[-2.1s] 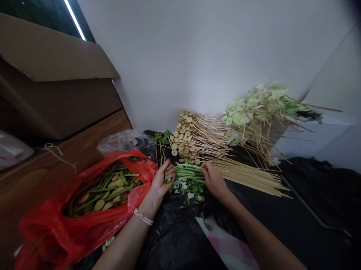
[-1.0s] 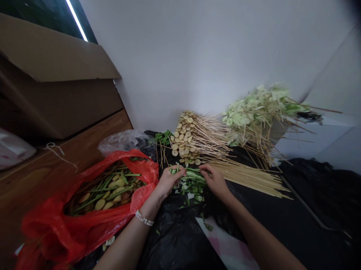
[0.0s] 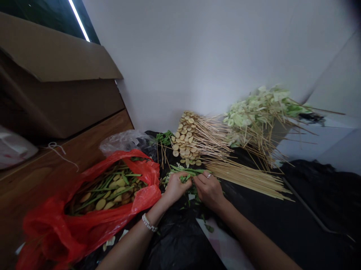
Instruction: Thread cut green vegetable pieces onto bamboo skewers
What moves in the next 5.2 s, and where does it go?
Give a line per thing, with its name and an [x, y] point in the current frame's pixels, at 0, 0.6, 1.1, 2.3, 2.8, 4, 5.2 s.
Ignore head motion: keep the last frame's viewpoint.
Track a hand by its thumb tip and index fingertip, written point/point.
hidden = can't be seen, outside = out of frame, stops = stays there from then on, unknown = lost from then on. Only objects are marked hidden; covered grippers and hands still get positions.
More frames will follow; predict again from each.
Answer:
bunch of green beans: [189, 178] [189, 177] [191, 174] [189, 178] [189, 179] [220, 167] [190, 181]
left hand: [190, 181]/[193, 181] [192, 176]/[188, 181] [191, 174]/[188, 179] [192, 179]/[195, 182] [188, 182]/[189, 186] [194, 207]/[198, 206] [195, 184]/[192, 186]
right hand: [196, 181]/[196, 186] [196, 180]/[191, 180] [198, 175]/[194, 174] [196, 179]/[194, 178] [197, 183]/[193, 185] [226, 156]/[225, 156] [198, 182]/[195, 183]

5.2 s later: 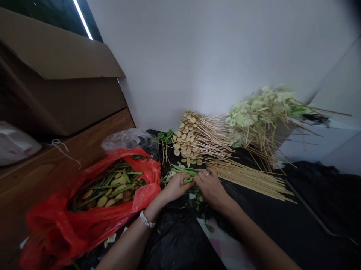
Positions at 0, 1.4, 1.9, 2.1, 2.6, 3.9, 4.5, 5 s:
bunch of green beans: [191, 180] [187, 176] [188, 174] [186, 174] [187, 177] [182, 184] [185, 211] [185, 211]
left hand: [195, 183]/[193, 186] [187, 167]/[188, 171] [190, 172]/[191, 171] [193, 176]/[193, 176] [195, 180]/[195, 177] [191, 181]/[192, 181] [200, 208]/[205, 208] [190, 172]/[190, 170]
right hand: [199, 181]/[195, 183] [195, 178]/[195, 175] [197, 176]/[194, 171] [195, 176]/[191, 172] [197, 177]/[194, 178] [207, 183]/[203, 186] [207, 168]/[206, 172] [203, 171]/[202, 174]

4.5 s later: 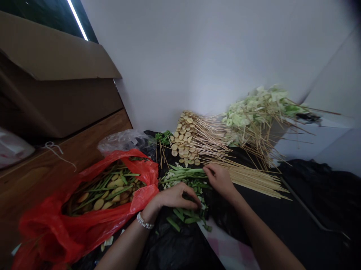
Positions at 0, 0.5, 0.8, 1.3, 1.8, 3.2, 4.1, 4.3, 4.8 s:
green bean pod: [195, 171] [193, 172] [193, 175] [192, 178] [192, 176] [192, 175] [203, 170] [205, 168] [202, 171]
left hand: [198, 208]/[204, 208] [188, 172]/[188, 170] [192, 177]/[193, 175] [192, 181]/[193, 183] [192, 177]/[193, 180] [191, 179]/[193, 180] [189, 181]/[188, 188] [188, 185]/[184, 191] [193, 180]/[193, 175]
right hand: [205, 168]/[204, 172] [201, 171]/[200, 174] [195, 178]/[194, 178] [196, 180]/[195, 184] [195, 177]/[192, 177] [196, 178]/[192, 176] [209, 163]/[208, 162] [215, 160]/[214, 160] [210, 162]/[211, 164]

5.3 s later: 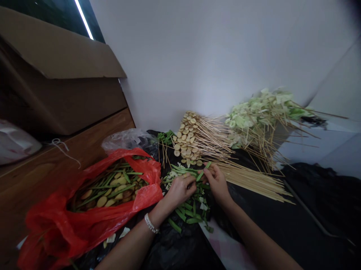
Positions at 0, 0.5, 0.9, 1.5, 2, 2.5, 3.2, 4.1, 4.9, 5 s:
green bean pod: [203, 172] [204, 174] [207, 167] [194, 178] [194, 179] [192, 179] [177, 173] [170, 169] hidden hidden
left hand: [194, 183]/[197, 186] [188, 179]/[190, 183] [195, 183]/[195, 186] [196, 183]/[194, 182] [195, 178]/[192, 187] [196, 176]/[196, 176] [177, 162]/[180, 168] [180, 163]/[181, 161] [191, 174]/[192, 175] [192, 175]/[193, 176]
right hand: [204, 169]/[204, 165] [204, 169]/[200, 167] [207, 169]/[204, 163] [198, 182]/[193, 175] [194, 182]/[194, 188] [195, 182]/[193, 164] [208, 184]/[206, 187] [207, 172]/[201, 168] [198, 179]/[196, 174] [197, 181]/[196, 178]

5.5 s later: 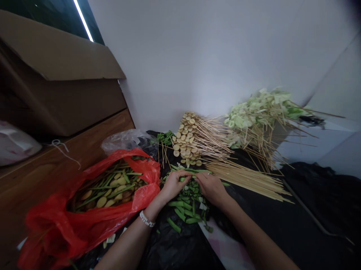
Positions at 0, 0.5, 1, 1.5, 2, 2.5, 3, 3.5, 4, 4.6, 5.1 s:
long green bean pod: [199, 178] [197, 177] [193, 173] [212, 165] [220, 162] [203, 164] [202, 176] [200, 177] [199, 171] [226, 165] [194, 176]
left hand: [192, 179]/[194, 176] [191, 177]/[189, 179] [187, 171]/[184, 174] [186, 174]/[186, 175] [190, 176]/[189, 177] [191, 175]/[193, 178] [192, 179]/[197, 178] [190, 178]/[193, 182] [191, 174]/[192, 179] [181, 170]/[183, 175] [191, 174]/[191, 181]
right hand: [197, 179]/[196, 180] [195, 182]/[191, 180] [196, 178]/[195, 178] [211, 164]/[209, 165] [220, 159]/[220, 160] [207, 167]/[207, 173] [198, 177]/[197, 179] [197, 179]/[193, 180] [201, 172]/[199, 171] [231, 155]/[229, 156] [202, 175]/[199, 159]

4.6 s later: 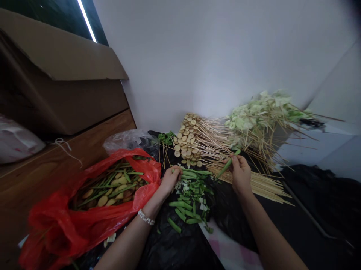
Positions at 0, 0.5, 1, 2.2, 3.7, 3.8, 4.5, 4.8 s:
long green bean pod: [227, 166] [194, 176] [194, 177] [190, 175] [192, 181] [192, 181] [192, 175] [178, 172]
left hand: [182, 171]/[184, 175] [192, 175]/[192, 181] [187, 170]/[187, 174] [184, 165]/[189, 172] [197, 182]/[194, 190] [196, 180]/[194, 187] [189, 169]/[193, 173] [179, 164]/[181, 167]
right hand: [232, 156]/[229, 157] [203, 176]/[200, 160] [202, 180]/[200, 180] [198, 178]/[193, 175] [196, 185]/[195, 188] [195, 183]/[195, 187] [200, 175]/[197, 164] [196, 180]/[191, 170]

